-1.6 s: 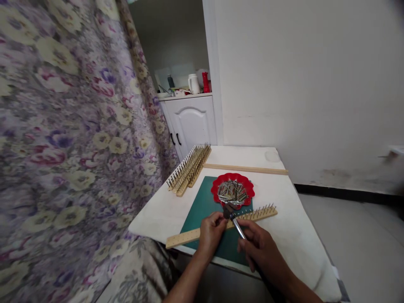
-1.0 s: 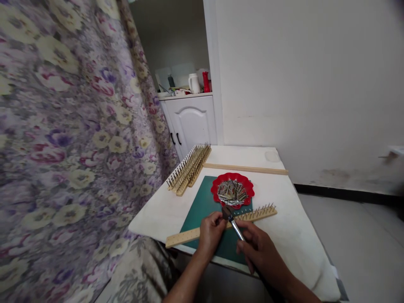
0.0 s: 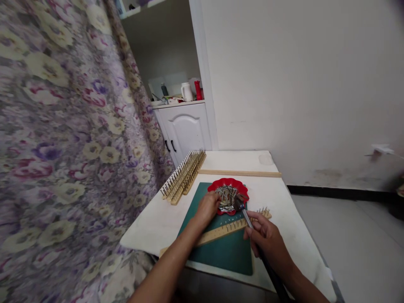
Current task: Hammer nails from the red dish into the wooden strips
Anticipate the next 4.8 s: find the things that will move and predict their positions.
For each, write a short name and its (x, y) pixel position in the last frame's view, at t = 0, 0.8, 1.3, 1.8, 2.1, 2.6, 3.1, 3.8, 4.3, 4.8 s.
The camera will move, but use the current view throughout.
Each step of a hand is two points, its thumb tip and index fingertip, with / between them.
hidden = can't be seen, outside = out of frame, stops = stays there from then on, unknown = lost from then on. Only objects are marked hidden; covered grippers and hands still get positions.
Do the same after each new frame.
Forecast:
claw hammer with black handle: (252, 229) (254, 228) (252, 227) (252, 228) (253, 228) (255, 233) (254, 235) (240, 248) stops
metal nail: hidden hidden hidden hidden (217, 196) (219, 228) (222, 227) (223, 231) stops
left hand: (219, 203)/(221, 205) (224, 197)/(222, 201) (224, 199)/(222, 203) (224, 198)/(223, 202) (218, 201)/(220, 203) (218, 230)/(218, 232) (221, 229)/(223, 231) (222, 231)/(224, 235) stops
right hand: (246, 225)/(243, 214) (247, 224)/(245, 214) (246, 225)/(243, 214) (246, 225)/(243, 214) (248, 225)/(245, 214) (249, 229)/(246, 218) (248, 231)/(245, 218) (235, 252)/(231, 237) stops

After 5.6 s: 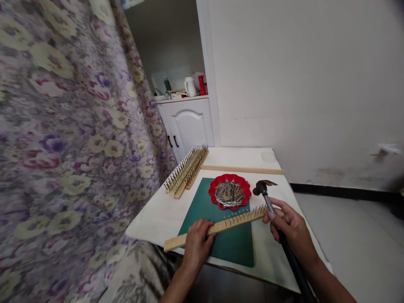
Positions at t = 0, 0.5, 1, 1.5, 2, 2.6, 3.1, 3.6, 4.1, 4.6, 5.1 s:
claw hammer with black handle: (274, 216) (268, 216) (263, 213) (265, 213) (263, 219) (261, 221) (245, 232) (239, 236) (239, 236) (253, 225) (259, 219)
left hand: (214, 233)/(216, 226) (218, 229)/(219, 223) (221, 192)/(222, 193) (220, 188)/(221, 189) (222, 216)/(221, 218) (223, 217)/(224, 219) (223, 218)/(225, 220) (222, 220)/(224, 221) (223, 220)/(225, 222) (223, 220)/(225, 219) (223, 198)/(226, 199)
right hand: (269, 211)/(264, 199) (263, 210)/(260, 200) (259, 209)/(256, 199) (261, 209)/(258, 200) (258, 214)/(255, 205) (256, 216)/(253, 207) (240, 232)/(237, 219) (233, 236)/(229, 224) (234, 237)/(230, 224) (246, 220)/(244, 210) (252, 214)/(250, 204)

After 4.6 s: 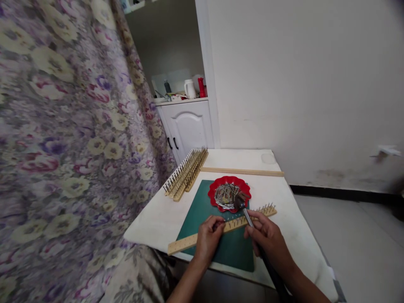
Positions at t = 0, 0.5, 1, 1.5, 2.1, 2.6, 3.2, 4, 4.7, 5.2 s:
claw hammer with black handle: (254, 229) (259, 223) (260, 222) (259, 226) (260, 228) (250, 241) (243, 246) (251, 241) (267, 222) (267, 219)
metal nail: hidden hidden hidden (216, 223) (225, 223) (226, 225) (226, 227) (226, 226) hidden hidden
left hand: (223, 224)/(225, 222) (223, 201)/(226, 201) (225, 196)/(228, 197) (217, 222)/(216, 223) (224, 226)/(225, 228) (225, 226)/(227, 228) (224, 228)/(226, 232) (225, 226)/(227, 229) (214, 237)/(217, 230) (216, 214)/(218, 212)
right hand: (247, 224)/(245, 213) (253, 218)/(251, 208) (254, 218)/(252, 208) (254, 222)/(252, 212) (253, 223)/(251, 213) (244, 240)/(240, 227) (238, 250)/(234, 235) (244, 240)/(241, 226) (263, 217)/(259, 206) (262, 214)/(258, 204)

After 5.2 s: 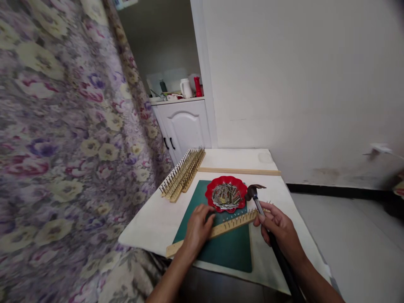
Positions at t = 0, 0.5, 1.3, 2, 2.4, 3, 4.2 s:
claw hammer with black handle: (264, 219) (264, 216) (262, 216) (254, 221) (254, 219) (238, 235) (259, 253)
metal nail: hidden hidden hidden hidden (220, 188) (222, 232) (219, 222)
left hand: (214, 215)/(216, 213) (223, 201)/(224, 203) (224, 196)/(228, 198) (220, 199)/(223, 199) (221, 190)/(220, 192) (220, 233)/(217, 234) (219, 223)/(221, 225)
right hand: (260, 214)/(256, 203) (260, 212)/(256, 203) (258, 211)/(255, 203) (249, 216)/(247, 207) (249, 214)/(247, 206) (226, 231)/(231, 213) (258, 243)/(247, 228)

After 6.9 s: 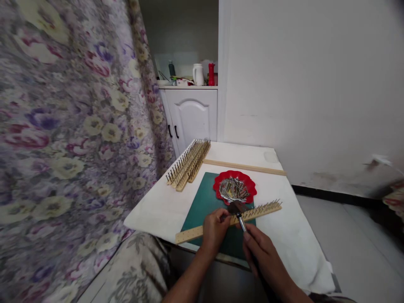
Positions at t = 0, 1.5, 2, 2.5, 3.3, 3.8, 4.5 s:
claw hammer with black handle: (246, 235) (259, 229) (262, 223) (262, 222) (265, 230) (268, 232) (256, 239)
left hand: (228, 217)/(230, 218) (225, 216)/(228, 215) (228, 193)/(231, 195) (230, 191)/(229, 193) (230, 212)/(227, 213) (229, 218)/(229, 220) (229, 220)/(229, 223)
right hand: (243, 232)/(236, 230) (256, 223)/(248, 220) (259, 216)/(252, 215) (260, 216)/(252, 215) (257, 223)/(252, 214) (258, 225)/(253, 215) (251, 236)/(243, 233)

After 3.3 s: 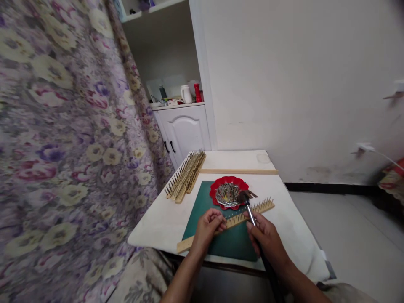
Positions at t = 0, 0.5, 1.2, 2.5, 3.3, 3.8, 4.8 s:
claw hammer with black handle: (255, 227) (257, 229) (247, 237) (243, 243) (252, 223) (251, 223) (256, 223)
left hand: (224, 215)/(222, 217) (225, 222)/(226, 224) (226, 224)/(227, 227) (224, 227)/(228, 229) (224, 199)/(226, 201) (227, 197)/(224, 199) (234, 211)/(230, 212)
right hand: (246, 222)/(244, 214) (247, 223)/(244, 215) (241, 234)/(237, 233) (238, 242)/(235, 243) (246, 220)/(243, 220) (246, 219)/(243, 221) (245, 217)/(245, 210)

